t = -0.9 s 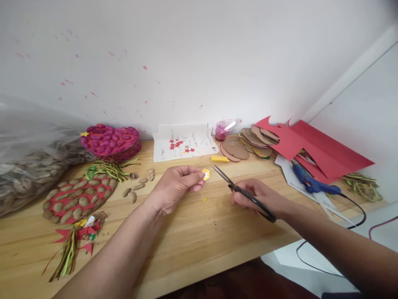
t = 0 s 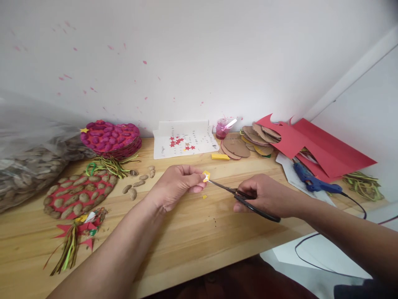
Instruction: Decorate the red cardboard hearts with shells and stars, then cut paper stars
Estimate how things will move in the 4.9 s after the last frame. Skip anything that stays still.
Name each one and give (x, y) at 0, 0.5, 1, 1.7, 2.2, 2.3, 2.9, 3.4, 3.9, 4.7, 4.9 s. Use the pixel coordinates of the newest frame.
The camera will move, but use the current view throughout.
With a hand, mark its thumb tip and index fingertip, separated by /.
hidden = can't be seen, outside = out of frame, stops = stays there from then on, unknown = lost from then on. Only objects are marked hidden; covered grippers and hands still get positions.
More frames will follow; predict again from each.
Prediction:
right hand: (235, 210)/(255, 203) (233, 207)/(258, 201) (232, 207)/(258, 201) (233, 208)/(259, 201) (233, 207)/(258, 201) (234, 208)/(258, 201) (233, 207)/(257, 202) (234, 207)/(258, 201) (233, 207)/(258, 201) (230, 203)/(255, 202) (231, 204)/(255, 202)

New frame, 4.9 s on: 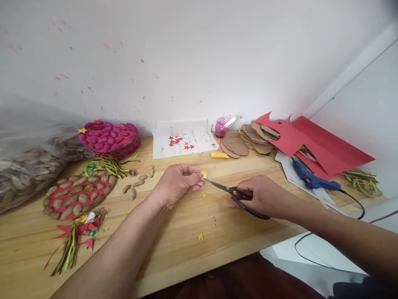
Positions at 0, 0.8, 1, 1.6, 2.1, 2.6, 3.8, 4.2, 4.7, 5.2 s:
black scissors: (237, 195) (230, 192) (230, 191) (229, 191) (228, 192) (228, 191) (235, 190) (226, 173) (221, 179) (228, 165)
small yellow paper piece with white star: (204, 174) (199, 162) (199, 162) (199, 162) (198, 162) (198, 162) (198, 161) (214, 186) (214, 192) (213, 175)
left hand: (210, 175)/(203, 177) (204, 163)/(198, 166) (204, 163)/(198, 166) (203, 163)/(198, 167) (202, 163)/(199, 166) (203, 162)/(198, 166) (204, 163)/(199, 166) (215, 190)/(212, 190) (214, 195)/(211, 194) (212, 169)/(211, 178)
right hand: (231, 203)/(254, 200) (219, 198)/(239, 199) (219, 200)/(239, 200) (219, 199)/(239, 200) (219, 199)/(238, 200) (220, 198)/(238, 200) (228, 197)/(235, 200) (217, 192)/(220, 186) (214, 197)/(222, 193) (213, 180)/(219, 178)

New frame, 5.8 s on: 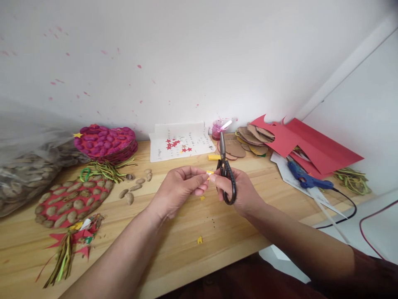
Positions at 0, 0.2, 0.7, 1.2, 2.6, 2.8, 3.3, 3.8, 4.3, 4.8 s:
black scissors: (225, 167) (224, 167) (239, 199) (239, 199) (238, 197) (236, 196) (234, 195) (233, 196) (226, 195) (224, 195)
small yellow paper piece with white star: (209, 174) (208, 174) (205, 173) (205, 176) (205, 177) (204, 177) (204, 177) (201, 167) (199, 164) (197, 164)
left hand: (212, 176)/(208, 178) (212, 175)/(207, 178) (206, 174)/(201, 175) (206, 177)/(202, 177) (209, 177)/(202, 178) (208, 178)/(202, 178) (209, 177)/(201, 178) (203, 167)/(199, 170) (201, 165)/(197, 169) (202, 164)/(197, 169)
right hand: (208, 176)/(214, 179) (207, 176)/(213, 180) (231, 210)/(245, 213) (232, 211)/(248, 211) (229, 209)/(251, 205) (229, 207)/(251, 202) (227, 204)/(249, 202) (226, 204)/(241, 204) (216, 202)/(233, 206) (213, 203)/(231, 207)

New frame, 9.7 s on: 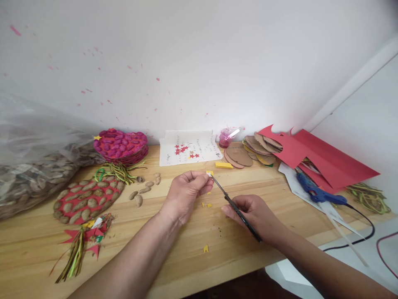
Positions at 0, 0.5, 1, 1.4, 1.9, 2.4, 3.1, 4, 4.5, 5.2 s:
black scissors: (234, 207) (234, 206) (235, 207) (245, 185) (233, 190) (238, 181) (238, 180) (251, 210) stops
small yellow paper piece with white star: (210, 174) (210, 175) (210, 175) (223, 195) (224, 205) (223, 191) (221, 189) (217, 188) (217, 190) (217, 191)
left hand: (214, 173)/(208, 178) (215, 174)/(209, 179) (214, 174)/(209, 178) (224, 197)/(219, 197) (222, 208)/(218, 206) (223, 187)/(220, 193) (225, 188)/(219, 190) (221, 187)/(214, 189) (220, 189)/(213, 189) (221, 191)/(213, 191)
right hand: (223, 209)/(243, 217) (225, 212)/(245, 216) (227, 214)/(244, 220) (233, 202)/(237, 202) (225, 208)/(230, 207) (225, 196)/(229, 194) (221, 191)/(226, 191) (243, 226)/(264, 223) (246, 226)/(265, 221) (247, 224)/(266, 220)

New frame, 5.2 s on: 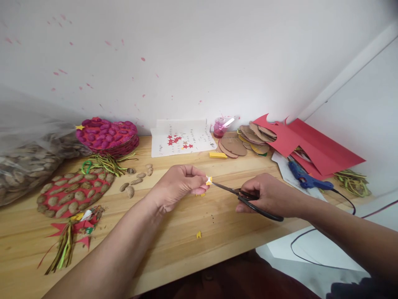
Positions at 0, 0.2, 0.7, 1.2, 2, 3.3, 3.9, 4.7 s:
black scissors: (244, 197) (244, 197) (243, 196) (243, 196) (241, 194) (236, 193) stops
small yellow paper piece with white star: (209, 180) (209, 180) (209, 181) (209, 181) (208, 180) (205, 168) stops
left hand: (213, 180)/(206, 181) (213, 181)/(205, 181) (211, 181)/(206, 181) (210, 180)/(205, 181) (210, 180)/(206, 181) (209, 169)/(202, 170) stops
right hand: (239, 211)/(257, 206) (237, 210)/(259, 204) (238, 210)/(258, 205) (238, 209)/(258, 204) (234, 206)/(252, 206) (226, 203)/(244, 203) stops

